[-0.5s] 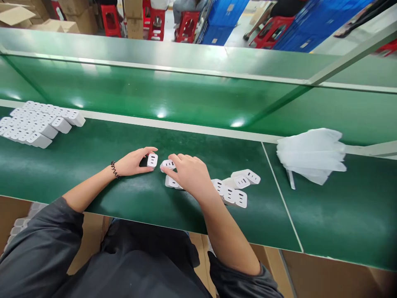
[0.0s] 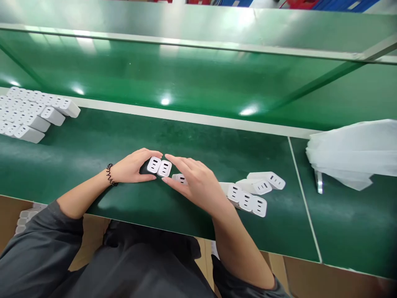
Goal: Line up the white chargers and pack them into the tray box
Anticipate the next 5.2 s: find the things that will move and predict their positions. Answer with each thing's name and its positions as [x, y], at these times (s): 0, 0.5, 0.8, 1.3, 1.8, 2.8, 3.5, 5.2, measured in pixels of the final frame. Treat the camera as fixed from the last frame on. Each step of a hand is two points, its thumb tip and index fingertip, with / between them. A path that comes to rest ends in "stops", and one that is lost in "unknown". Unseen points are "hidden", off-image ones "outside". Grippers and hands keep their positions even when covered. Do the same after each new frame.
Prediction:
white charger: [154, 165] [156, 169] [158, 175] [158, 177] [161, 178] [53, 171] outside outside
white charger: [164, 168] [166, 170] [168, 176] [167, 177] [170, 179] [69, 165] [10, 160] hidden
white charger: [180, 179] [181, 182] [178, 181] [178, 181] [180, 180] [77, 164] [15, 158] hidden
white charger: hidden [194, 185] [189, 184] [189, 183] [192, 183] [86, 163] [31, 156] hidden
white charger: hidden [207, 188] [201, 187] [206, 187] [161, 181] [83, 170] [32, 158] hidden
left hand: [155, 176]/[162, 156] [164, 179]/[171, 165] [164, 186]/[173, 169] [167, 190]/[176, 170] [167, 191]/[172, 169] [71, 175]/[72, 157] [9, 167]/outside unknown
right hand: [167, 176]/[167, 157] [192, 193]/[185, 172] [188, 192]/[182, 177] [202, 193]/[195, 180] [184, 190]/[178, 167] [81, 171]/[78, 158] [31, 166]/[32, 147] [92, 184]/[78, 171]

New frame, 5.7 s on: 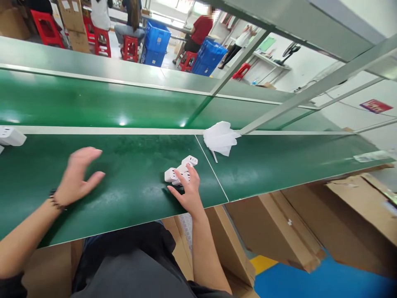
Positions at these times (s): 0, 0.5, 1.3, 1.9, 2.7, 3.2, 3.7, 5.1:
white charger: [171, 175] [148, 180] hidden hidden hidden hidden hidden hidden
white charger: [178, 178] [156, 183] [84, 183] [46, 180] outside outside outside hidden
white charger: [185, 176] [165, 182] [89, 180] outside outside outside outside outside
white charger: [184, 167] [184, 167] [173, 173] [54, 176] [49, 172] stops
white charger: [191, 161] [191, 161] [165, 174] [41, 176] [32, 170] stops
right hand: [173, 185]/[176, 171] [179, 189]/[174, 170] [166, 179]/[165, 169] [46, 181]/[49, 175] [36, 175]/[38, 167] [36, 175]/[37, 168] stops

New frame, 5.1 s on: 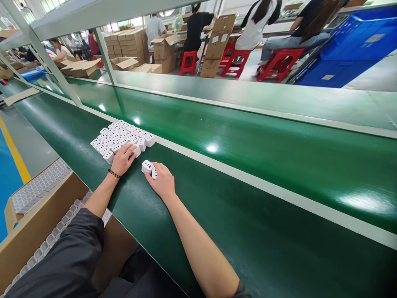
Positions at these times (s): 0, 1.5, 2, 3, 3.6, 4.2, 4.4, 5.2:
white charger: [153, 173] [151, 175] [143, 174] hidden hidden hidden hidden hidden
left hand: [135, 154]/[136, 148] [144, 166]/[142, 163] [147, 178]/[143, 162] [138, 153]/[133, 139] [143, 144]/[138, 129] [153, 136]/[150, 133] [150, 136]/[147, 131] [145, 153]/[145, 141]
right hand: [148, 172]/[150, 166] [147, 183]/[148, 167] [144, 182]/[145, 160] [145, 179]/[143, 163] stops

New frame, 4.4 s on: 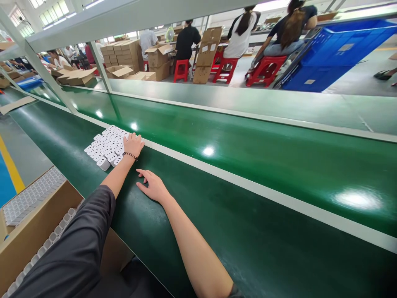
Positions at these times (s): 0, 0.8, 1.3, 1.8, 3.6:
left hand: [143, 141]/[141, 137] [139, 158]/[138, 147] [119, 164]/[104, 149] [116, 163]/[97, 149] [106, 161]/[88, 148]
right hand: [139, 183]/[136, 171] [139, 183]/[136, 172] [140, 183]/[136, 173] [140, 183]/[136, 175] [140, 183]/[135, 180]

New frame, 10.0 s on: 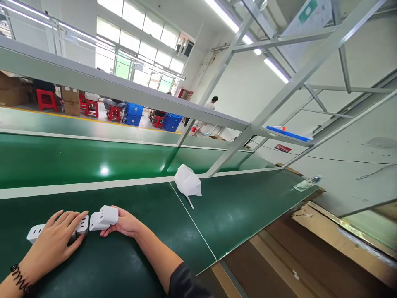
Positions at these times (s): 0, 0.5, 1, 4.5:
white charger: [97, 221] [93, 224] [88, 222] hidden
white charger: [109, 215] [112, 212] [112, 212] [203, 284]
left hand: [85, 232]/[90, 213] [91, 232]/[92, 215] [88, 230]/[91, 212] [211, 271]/[220, 268]
right hand: [106, 219]/[102, 214] [109, 210]/[107, 208] [108, 224]/[105, 205] [204, 280]/[198, 282]

